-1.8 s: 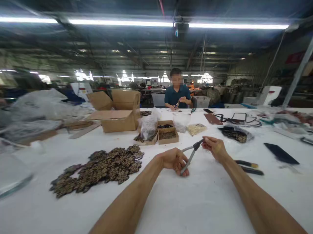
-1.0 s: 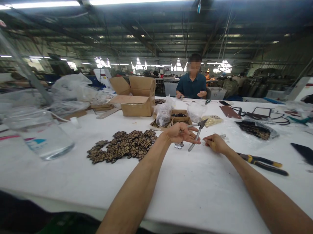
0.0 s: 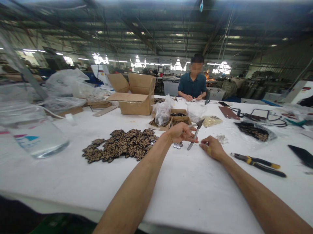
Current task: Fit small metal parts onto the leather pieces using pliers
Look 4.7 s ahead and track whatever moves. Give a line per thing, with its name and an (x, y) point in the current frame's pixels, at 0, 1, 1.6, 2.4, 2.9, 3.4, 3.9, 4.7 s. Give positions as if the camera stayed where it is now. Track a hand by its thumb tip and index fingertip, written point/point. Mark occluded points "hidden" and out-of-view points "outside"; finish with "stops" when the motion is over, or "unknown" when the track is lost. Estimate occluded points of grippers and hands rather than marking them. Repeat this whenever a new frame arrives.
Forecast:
grey-handled pliers: (198, 127) (201, 128) (202, 138) (205, 145) stops
left hand: (189, 136)/(196, 131) (193, 138)/(200, 131) (183, 149)/(200, 143) (184, 156)/(204, 150) (185, 156)/(204, 150) (185, 156)/(204, 150) (185, 158)/(203, 150) (185, 158)/(199, 154)
right hand: (202, 145)/(203, 142) (223, 142)/(224, 143) (224, 142)/(224, 144) (219, 135)/(219, 135) (217, 137)/(217, 136) (216, 139)/(215, 137) (216, 140)/(214, 138) (218, 138)/(215, 135)

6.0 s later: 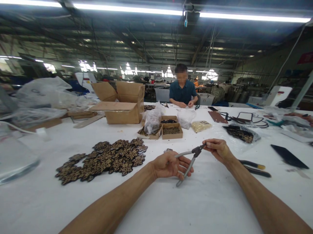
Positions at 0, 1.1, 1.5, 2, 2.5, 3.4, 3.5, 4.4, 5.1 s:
grey-handled pliers: (194, 154) (191, 155) (189, 157) (192, 160) (192, 161) (192, 161) (192, 161) (178, 150) (174, 155)
left hand: (175, 167)/(192, 165) (187, 169)/(183, 163) (174, 175)/(176, 158) (178, 172)/(179, 158) (179, 172)/(179, 159) (179, 172)/(179, 159) (179, 172)/(179, 159) (157, 173)/(177, 171) (168, 165)/(170, 162)
right hand: (208, 144)/(207, 141) (206, 145)/(206, 142) (207, 147)/(203, 142) (205, 141)/(197, 148) (204, 142)/(196, 148) unknown

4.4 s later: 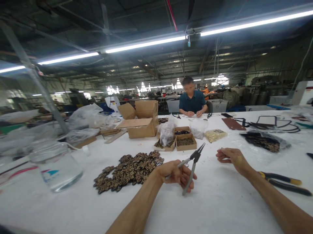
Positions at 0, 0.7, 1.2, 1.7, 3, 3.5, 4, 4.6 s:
grey-handled pliers: (193, 160) (191, 165) (193, 158) (191, 154) (202, 171) (203, 171) (205, 174) (205, 173)
left hand: (176, 182)/(194, 181) (185, 174)/(187, 171) (183, 168)/(188, 166) (187, 171)/(187, 163) (186, 190)/(193, 182) (187, 191)/(192, 182) (187, 190)/(193, 184) (187, 191)/(193, 185)
right hand: (223, 150)/(219, 153) (237, 158)/(237, 158) (241, 159)/(240, 158) (241, 159)/(242, 159) (218, 154)/(216, 152) (217, 156)/(215, 153) (222, 160)/(218, 158) (221, 159)/(217, 158)

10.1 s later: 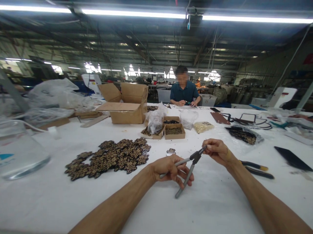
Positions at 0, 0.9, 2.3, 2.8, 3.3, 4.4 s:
grey-handled pliers: (193, 160) (196, 159) (200, 162) (199, 161) (199, 162) (187, 151)
left hand: (174, 180)/(178, 170) (178, 180)/(182, 170) (190, 177)/(189, 163) (189, 178)/(189, 164) (190, 177)/(190, 164) (178, 163)/(183, 154)
right hand: (208, 147)/(206, 145) (210, 145)/(207, 144) (206, 143)/(208, 156) (205, 143)/(209, 157) (204, 143)/(209, 156) (205, 151)/(205, 150)

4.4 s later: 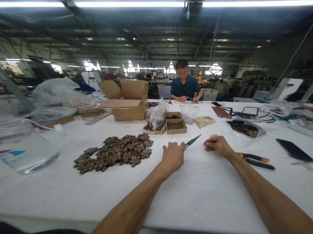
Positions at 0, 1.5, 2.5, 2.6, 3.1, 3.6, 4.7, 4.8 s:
grey-handled pliers: (188, 144) (189, 140) (200, 151) stops
left hand: (179, 156)/(184, 147) (182, 157)/(191, 146) (188, 168)/(201, 159) (187, 168)/(201, 159) (189, 169)/(200, 159) stops
right hand: (206, 144)/(206, 143) (222, 141)/(222, 140) (211, 138)/(211, 137) (211, 138)/(211, 137) (211, 137)/(209, 135) (210, 139)/(208, 137) stops

